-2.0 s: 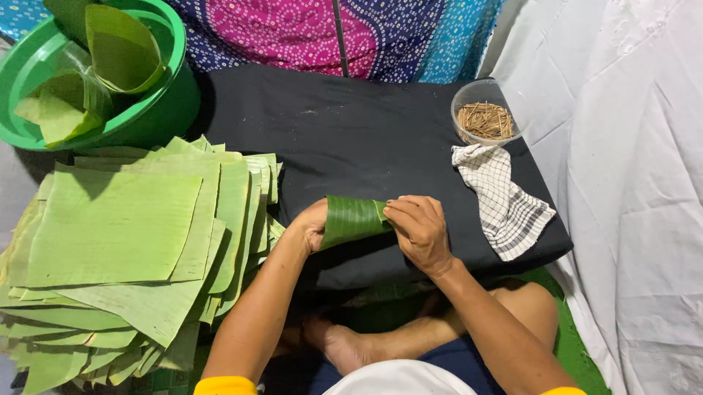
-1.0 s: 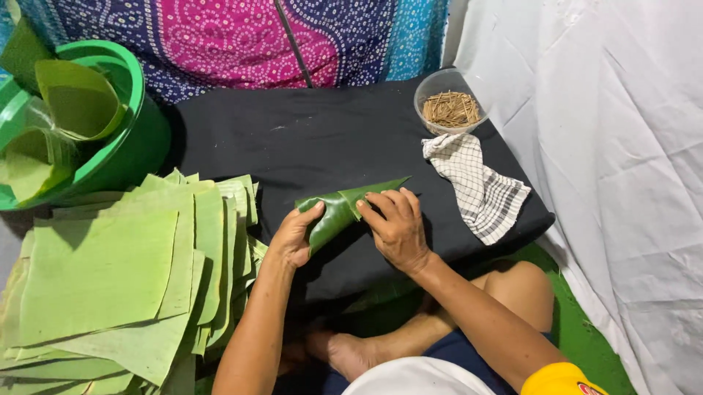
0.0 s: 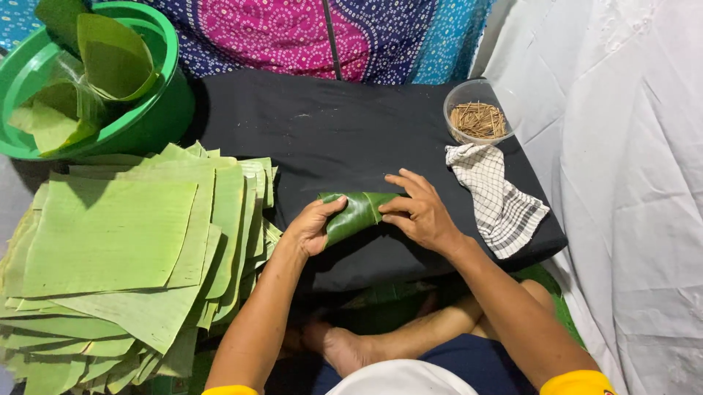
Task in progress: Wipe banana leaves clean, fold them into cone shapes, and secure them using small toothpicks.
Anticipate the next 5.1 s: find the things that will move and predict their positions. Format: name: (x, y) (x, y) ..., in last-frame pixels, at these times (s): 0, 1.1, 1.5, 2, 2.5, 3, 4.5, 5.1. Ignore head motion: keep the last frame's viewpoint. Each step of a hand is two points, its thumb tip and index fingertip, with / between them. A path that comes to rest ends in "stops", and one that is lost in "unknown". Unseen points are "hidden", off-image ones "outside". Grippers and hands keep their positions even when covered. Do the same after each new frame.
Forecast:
rolled banana leaf cone: (360, 212) (356, 211) (356, 211) (357, 209) (355, 207) (355, 208) (364, 207) (376, 198)
left hand: (343, 197)/(350, 199) (365, 223)/(358, 206) (367, 216)/(358, 204) (372, 218)/(366, 208) (367, 213)/(358, 202) (367, 214)/(357, 202) (384, 216)/(378, 207) (389, 203)/(381, 196)
right hand: (388, 218)/(383, 207) (379, 232)/(383, 216) (381, 234)/(382, 219) (383, 236)/(383, 223) (383, 234)/(378, 220) (382, 215)/(381, 199) (385, 225)/(384, 192) (414, 204)/(417, 192)

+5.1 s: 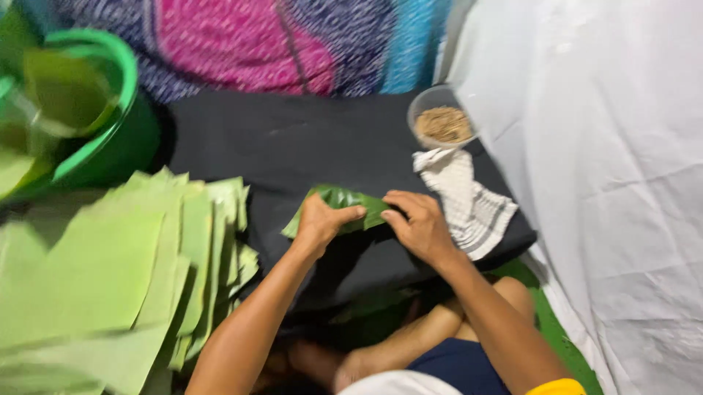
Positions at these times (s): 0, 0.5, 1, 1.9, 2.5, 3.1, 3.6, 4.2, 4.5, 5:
rolled banana leaf cone: (349, 208) (399, 180) (400, 169) (398, 176) (374, 170) (332, 194) (323, 205) (329, 210) (329, 215) (336, 217)
small wooden toothpick: hidden hidden hidden hidden (405, 171) (359, 201) (354, 212) (347, 215) (346, 215) (356, 219)
left hand: (363, 212)/(354, 207) (406, 181)/(396, 176) (410, 170)/(403, 167) (410, 178)/(403, 172) (382, 168)/(370, 163) (342, 198)/(330, 194) (340, 208)/(328, 203) (331, 213)/(326, 209) (331, 214)/(326, 210) (335, 217)/(333, 215)
right hand: (388, 211)/(390, 199) (460, 160)/(460, 156) (451, 141)/(448, 136) (449, 131)/(446, 127) (411, 177)/(410, 168) (366, 205)/(365, 199) (360, 213)/(360, 207) (351, 216)/(353, 211) (350, 217)/(349, 212) (361, 221)/(358, 215)

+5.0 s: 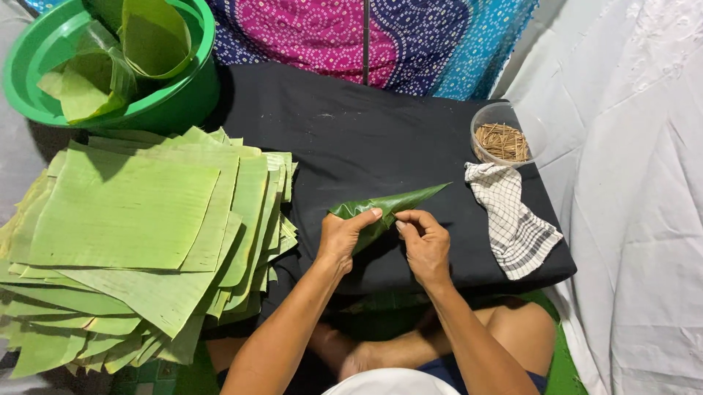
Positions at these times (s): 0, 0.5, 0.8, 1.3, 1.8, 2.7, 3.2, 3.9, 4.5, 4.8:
rolled banana leaf cone: (376, 213) (380, 214) (382, 217) (380, 216) (374, 202) (371, 196) (377, 204) (383, 221) (433, 269) (401, 248)
left hand: (377, 213)/(373, 211) (382, 215)/(378, 216) (384, 216)/(380, 217) (379, 216)/(372, 209) (340, 174)/(337, 167) (350, 168)/(355, 163) (349, 185)/(358, 143) (364, 213)/(373, 167) (404, 259)/(423, 229) (412, 280)/(388, 192)
right hand: (400, 222)/(398, 216) (400, 223)/(397, 217) (399, 222)/(398, 216) (427, 217)/(449, 186) (425, 228)/(420, 218) (405, 242)/(404, 233) (406, 255)/(409, 227) (407, 249)/(410, 223) (413, 247)/(409, 220) (405, 266)/(408, 246)

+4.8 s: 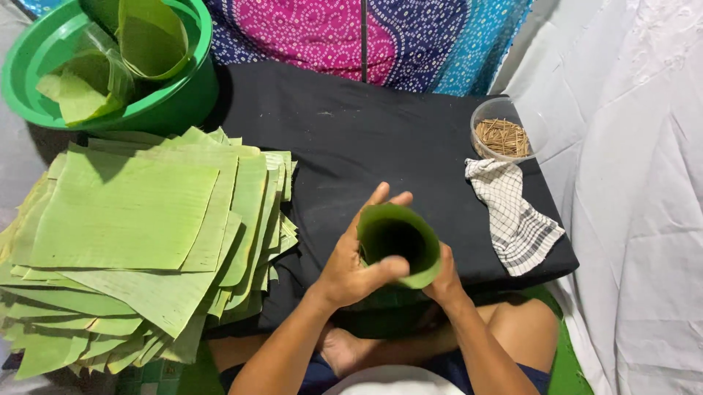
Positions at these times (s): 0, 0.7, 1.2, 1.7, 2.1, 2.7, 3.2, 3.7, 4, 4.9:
rolled banana leaf cone: (400, 246) (399, 222) (398, 208) (396, 217) (401, 215) (402, 208) (399, 208) (382, 208) (387, 210) (381, 203)
small wooden toothpick: hidden hidden hidden hidden (401, 183) (411, 172) (409, 175) hidden hidden hidden
left hand: (410, 278)/(384, 189) (384, 220)/(403, 201) (394, 240)/(393, 220) (383, 238)/(398, 224) (381, 230)/(391, 208) (374, 219)/(388, 184) (365, 211)/(382, 184) (363, 199)/(367, 171) (366, 204)/(376, 176) (372, 199)/(365, 171)
right hand: (405, 264)/(408, 244) (411, 248)/(414, 196) (410, 250)/(410, 235) (452, 239)/(417, 186) (414, 206)/(404, 192) (418, 188)/(404, 179) (421, 186)/(405, 181) (387, 212)/(392, 183) (410, 201)/(401, 181) (413, 198)/(401, 175)

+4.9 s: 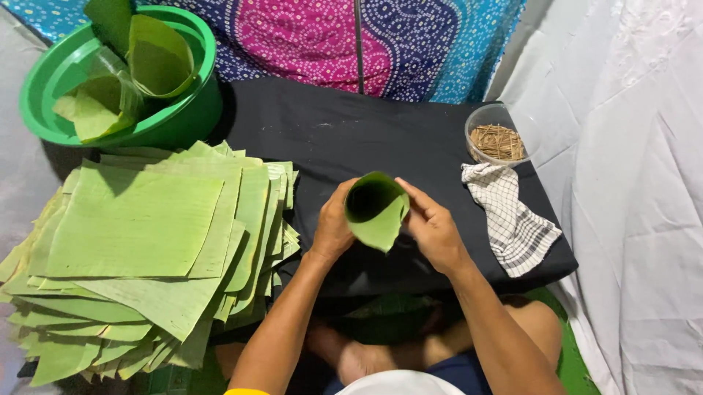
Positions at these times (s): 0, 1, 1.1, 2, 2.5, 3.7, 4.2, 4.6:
rolled banana leaf cone: (377, 210) (268, 141) (243, 106) (142, 36) (136, 25) (142, 74) stops
rectangular banana leaf sheet: (134, 221) (134, 221) (134, 221) (134, 221) (134, 221) (134, 221) (129, 217) (112, 220)
left hand: (368, 206)/(361, 179) (264, 174)/(223, 104) (246, 150)/(196, 75) (178, 79)/(88, 12) (163, 72)/(144, 43) (81, 192)/(78, 186) (93, 216)/(79, 201) (90, 219)/(66, 198)
right hand: (407, 203)/(395, 182) (281, 159)/(275, 124) (264, 133)/(253, 109) (179, 61)/(161, 35) (178, 55)/(139, 9) (238, 174)/(243, 163) (229, 199)/(234, 195) (217, 207)/(225, 191)

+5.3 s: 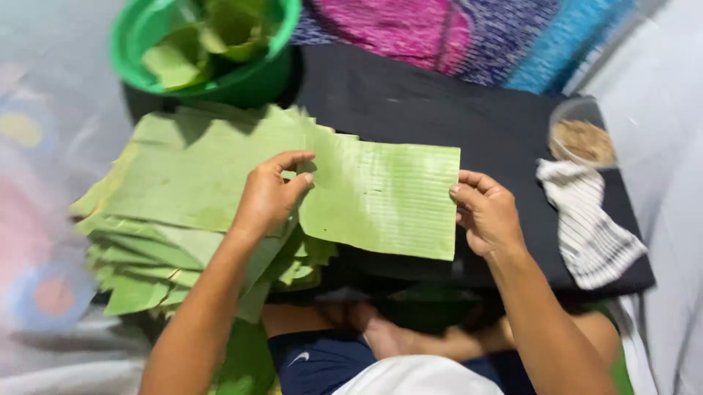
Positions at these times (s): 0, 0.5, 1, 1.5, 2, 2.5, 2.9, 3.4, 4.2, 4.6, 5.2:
rectangular banana leaf sheet: (379, 197) (453, 224) (437, 223) (450, 185) (444, 242) (444, 221) (459, 225) (437, 230) (433, 227) (431, 226) (425, 230)
left hand: (309, 179)/(310, 155) (383, 215)/(381, 197) (369, 210)/(357, 182) (422, 252)/(411, 234) (377, 256)/(378, 207) (365, 217)/(358, 192) (379, 195)/(380, 161) (419, 219)/(411, 191) (400, 223)/(386, 191) (422, 215)/(424, 203) (412, 199)/(442, 189)
right hand: (454, 186)/(451, 176) (522, 217)/(523, 208) (493, 224)/(498, 206) (472, 239)/(481, 225) (530, 227)/(499, 213) (507, 245)/(501, 228) (632, 262)/(531, 224) (489, 240)/(479, 229) (483, 226)/(478, 198) (492, 235)/(464, 208) (475, 242)/(464, 214)

